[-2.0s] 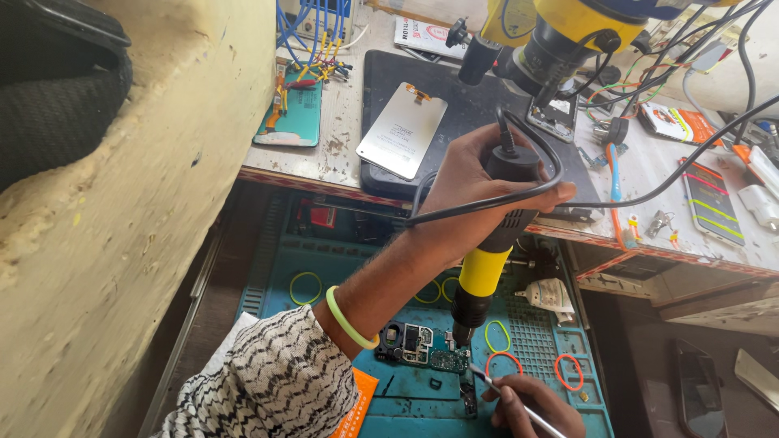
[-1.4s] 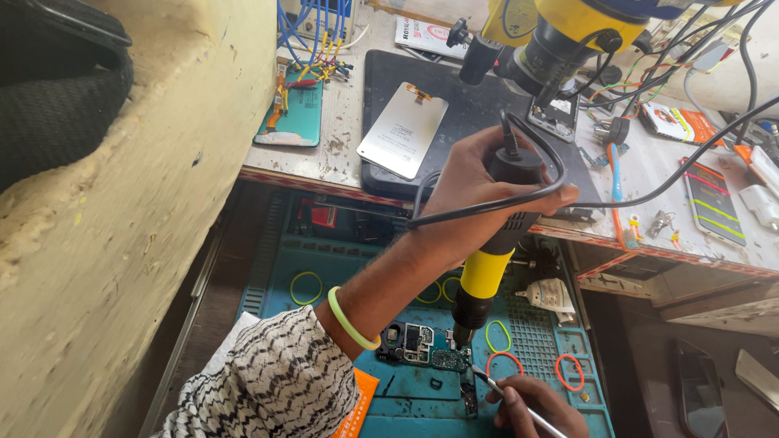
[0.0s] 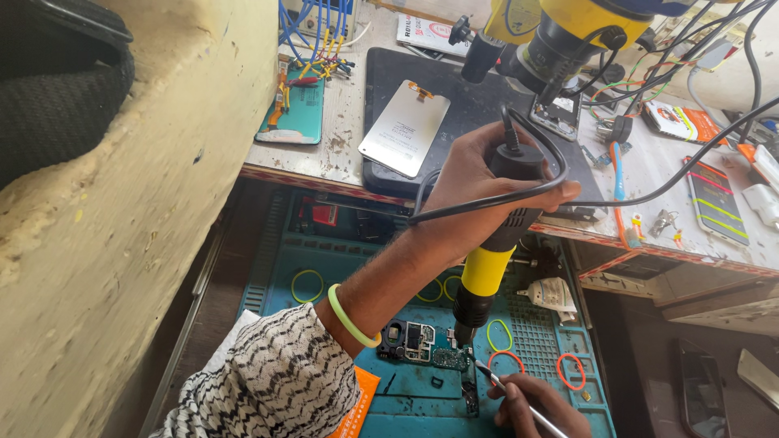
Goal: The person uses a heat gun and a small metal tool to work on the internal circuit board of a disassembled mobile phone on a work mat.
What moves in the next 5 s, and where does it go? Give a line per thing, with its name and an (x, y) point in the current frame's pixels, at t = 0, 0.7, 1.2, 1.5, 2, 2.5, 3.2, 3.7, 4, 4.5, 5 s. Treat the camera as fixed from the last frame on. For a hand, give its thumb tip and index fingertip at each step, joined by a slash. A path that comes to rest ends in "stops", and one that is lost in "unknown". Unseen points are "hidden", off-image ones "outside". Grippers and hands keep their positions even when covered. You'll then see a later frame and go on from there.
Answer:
thin silver metal tool: (520, 400) (521, 401) (532, 393) (551, 388) (533, 386) (528, 385) (524, 390) stops
right hand: (510, 388)/(504, 382) (513, 383)/(505, 381) (521, 381)/(522, 381) (560, 391)/(548, 384) (544, 383)/(541, 388) (536, 381)/(527, 380) (532, 384)/(524, 385) stops

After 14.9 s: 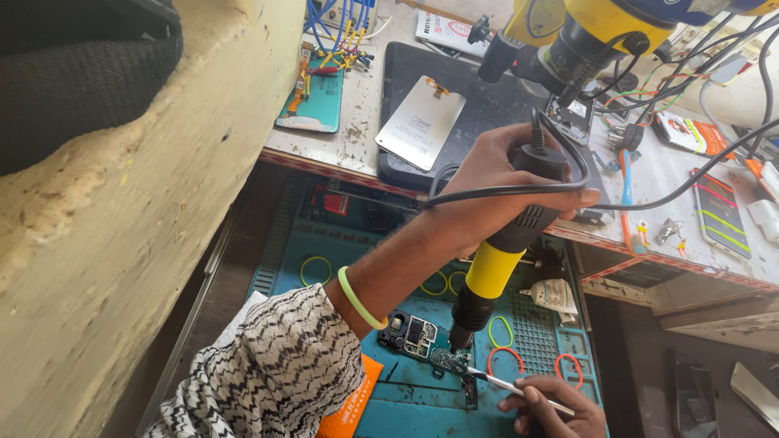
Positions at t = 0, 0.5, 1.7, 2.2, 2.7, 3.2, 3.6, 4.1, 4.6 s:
thin silver metal tool: (520, 392) (522, 387) (519, 387) (517, 387) (518, 386) (516, 386) (520, 386) (531, 390) (502, 385)
right hand: (530, 387)/(521, 387) (532, 386)/(522, 384) (529, 385)/(519, 381) (527, 386)/(518, 381) (528, 384)/(518, 381) (527, 386)/(517, 381) (529, 385)/(518, 380) (548, 395)/(536, 388) (530, 385)/(518, 382)

